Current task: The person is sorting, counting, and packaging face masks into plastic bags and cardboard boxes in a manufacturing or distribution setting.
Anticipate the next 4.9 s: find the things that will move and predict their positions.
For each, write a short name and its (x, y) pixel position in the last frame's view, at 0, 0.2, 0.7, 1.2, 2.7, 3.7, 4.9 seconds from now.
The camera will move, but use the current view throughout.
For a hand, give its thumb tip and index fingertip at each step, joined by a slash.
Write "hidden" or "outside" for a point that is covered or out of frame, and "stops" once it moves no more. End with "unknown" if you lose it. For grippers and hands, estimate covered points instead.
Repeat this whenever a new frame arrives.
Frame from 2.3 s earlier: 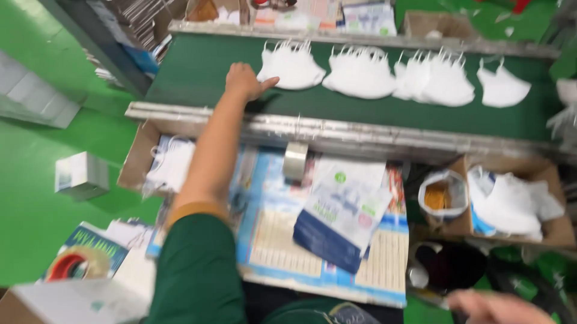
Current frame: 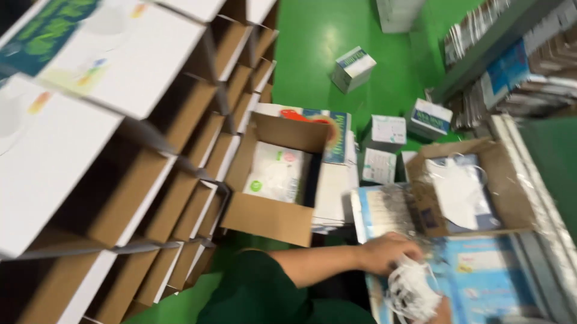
stack of white face masks: (413, 290) (395, 283) (442, 304) (384, 266) outside hidden hidden
white and blue plastic mask bag: hidden hidden hidden outside outside outside (485, 288)
left hand: (402, 284)/(418, 260) (391, 278)/(401, 259) (401, 293)/(417, 268) (406, 315)/(409, 301) outside outside outside
right hand: (487, 313)/(488, 299) (492, 263)/(492, 251) (414, 298)/(417, 286) outside outside outside outside

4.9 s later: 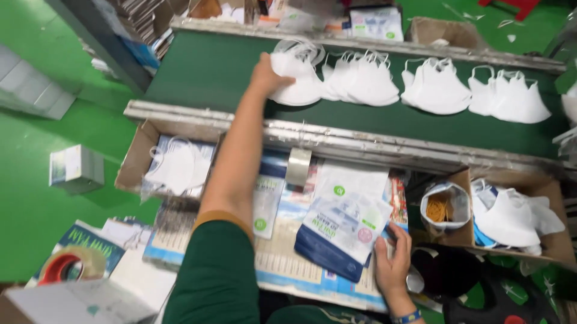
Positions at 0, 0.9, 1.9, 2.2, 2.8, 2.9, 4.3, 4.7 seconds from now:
stack of white face masks: (297, 77) (232, 269) outside (310, 307) (319, 300) (318, 300) (294, 242) (313, 315)
white and blue plastic mask bag: (343, 227) (343, 227) (343, 227) (334, 215) (334, 219) (329, 217) (332, 239) outside
left hand: (294, 81)/(271, 57) (229, 260)/(223, 239) (236, 287)/(242, 267) (300, 293)/(303, 276) (314, 298)/(316, 282) (314, 297)/(317, 282) (302, 236)/(306, 232) outside/(337, 306)
right hand: (380, 237)/(393, 222) (241, 264)/(235, 247) (306, 258)/(305, 251) (326, 245)/(328, 240) (329, 242)/(332, 240) (331, 235)/(335, 234) (302, 263)/(304, 234) outside/(279, 306)

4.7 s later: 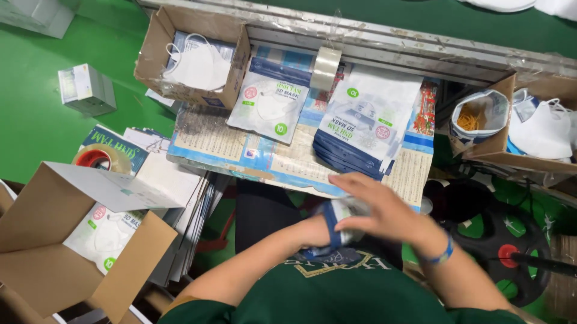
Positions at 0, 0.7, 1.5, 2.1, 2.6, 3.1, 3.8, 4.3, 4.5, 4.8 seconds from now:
stack of white face masks: hidden hidden outside (353, 156) (274, 167) (276, 215) (334, 195) (332, 154) (321, 149) (332, 172)
white and blue plastic mask bag: (350, 221) (342, 191) (302, 132) (277, 95) stops
white and blue plastic mask bag: (359, 133) (359, 133) (359, 133) (359, 133) (359, 133) (359, 133) (370, 128) (398, 143) (380, 144) (367, 144)
left hand: (355, 228)/(367, 212) (328, 183)/(326, 177) outside (314, 166)/(318, 137) (271, 173)/(262, 153) (282, 199)/(288, 182) (331, 194)/(329, 174) (341, 148)/(341, 139) (335, 148)/(338, 143) (331, 171)/(336, 161)
right hand: (332, 229)/(321, 197) (346, 179)/(348, 179) (411, 169)/(422, 156) (345, 155)/(346, 134) (279, 173)/(278, 158) (339, 170)/(338, 162) (354, 133)/(350, 124) (351, 155)/(353, 135) (339, 167)/(342, 139) (339, 182)/(336, 158)

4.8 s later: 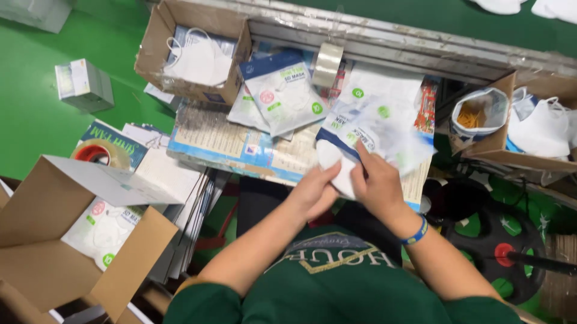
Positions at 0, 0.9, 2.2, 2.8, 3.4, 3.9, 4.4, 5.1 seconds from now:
stack of white face masks: (339, 167) (370, 236) hidden hidden hidden hidden hidden hidden
stack of white face masks: outside outside outside outside (293, 164) (293, 171) (338, 199) (336, 199)
white and blue plastic mask bag: (377, 140) (374, 237) (278, 92) stops
white and blue plastic mask bag: hidden (369, 134) (369, 134) (369, 134) (369, 134) (369, 134) (366, 130) (362, 120)
left hand: (338, 166)/(343, 157) (364, 244)/(375, 233) (284, 31)/(274, 9) outside (281, 173)/(266, 114) (278, 178)/(265, 137) (330, 189)/(337, 159) (339, 194)/(342, 178)
right hand: (347, 178)/(345, 153) (361, 234)/(351, 205) (400, 151)/(414, 126) (408, 169)/(422, 156) (297, 176)/(298, 143) (291, 179)/(290, 162) (356, 157)/(357, 152) (367, 125)/(361, 117)

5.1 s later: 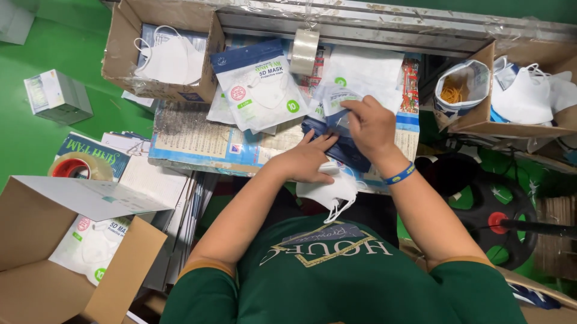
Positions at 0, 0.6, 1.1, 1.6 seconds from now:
stack of white face masks: (328, 189) (319, 144) (339, 162) (329, 146)
white and blue plastic mask bag: (344, 108) (356, 127) (348, 118) (366, 126)
left hand: (330, 184)/(332, 167) (327, 133)/(328, 130) (320, 152)/(330, 133) (334, 144)/(336, 135)
right hand: (351, 112)/(344, 104) (337, 151)/(337, 123) (362, 142)/(355, 132) (349, 148)/(351, 129)

